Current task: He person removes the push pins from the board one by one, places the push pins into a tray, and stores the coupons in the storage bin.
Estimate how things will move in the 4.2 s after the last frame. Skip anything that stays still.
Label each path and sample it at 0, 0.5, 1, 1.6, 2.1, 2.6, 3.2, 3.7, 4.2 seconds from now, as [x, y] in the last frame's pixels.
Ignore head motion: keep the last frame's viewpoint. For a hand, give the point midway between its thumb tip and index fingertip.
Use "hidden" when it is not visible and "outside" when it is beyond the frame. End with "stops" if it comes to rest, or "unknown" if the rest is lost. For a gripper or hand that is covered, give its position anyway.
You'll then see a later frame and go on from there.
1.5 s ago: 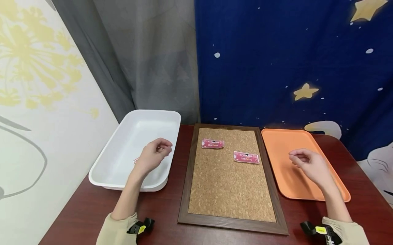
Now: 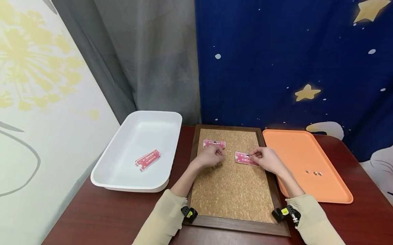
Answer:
pink coupon: [247, 159] [247, 159] [246, 159] [247, 159] [246, 158] [247, 159] [244, 159] [238, 157] [223, 150]
metal push pin: [247, 155] [248, 155] [248, 155] [247, 156] [247, 156] [248, 156] [255, 155] [267, 157] [284, 160]
left hand: [221, 158] [227, 160] [232, 158] [233, 159] [233, 160] [233, 160] [230, 160] [223, 159] [208, 153]
right hand: [247, 157] [247, 157] [247, 156] [246, 157] [246, 158] [247, 157] [253, 156] [265, 157] [282, 160]

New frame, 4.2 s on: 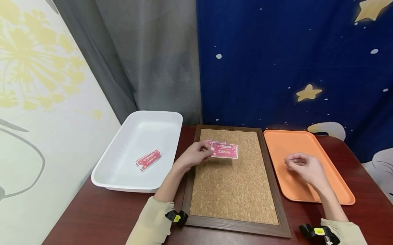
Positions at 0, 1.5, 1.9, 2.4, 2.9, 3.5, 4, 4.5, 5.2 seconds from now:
pink coupon: [224, 150] [166, 144] [156, 150] [152, 155] stops
metal push pin: [286, 161] [317, 165] [314, 167] stops
left hand: [209, 153] [150, 150] [141, 156] [136, 160] [136, 162] [132, 160] [138, 153] [154, 147] [181, 145]
right hand: [284, 161] [316, 166] [316, 166] [313, 168] [313, 168] [316, 168] [317, 163] [302, 153] [272, 150]

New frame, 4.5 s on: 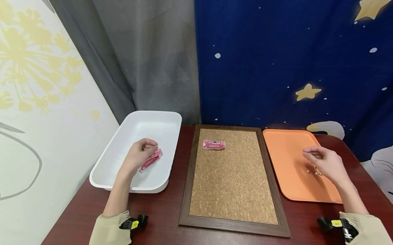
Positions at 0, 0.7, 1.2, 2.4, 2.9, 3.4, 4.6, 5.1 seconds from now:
left hand: [152, 147] [180, 145] [191, 143] [200, 142] [201, 142] stops
right hand: [301, 153] [271, 149] [251, 149] [218, 143] [215, 144] stops

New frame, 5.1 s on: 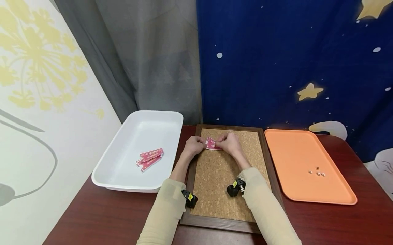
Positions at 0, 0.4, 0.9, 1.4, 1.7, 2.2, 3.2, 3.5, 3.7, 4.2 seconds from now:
pink coupon: [212, 144] [214, 145] [216, 147] [216, 143] [209, 141] [191, 141] [160, 148] [155, 150] [153, 152] [151, 154]
metal push pin: [216, 142] [220, 143] [226, 146] [240, 147] [253, 148] [279, 153] [312, 171] [316, 174] [315, 177] [318, 178]
left hand: [202, 145] [202, 146] [203, 148] [201, 144] [193, 143] [175, 144] [145, 153] [140, 156] [138, 157] [136, 160]
right hand: [214, 144] [218, 144] [223, 148] [238, 149] [251, 150] [277, 152] [312, 171] [315, 175] [316, 178] [318, 179]

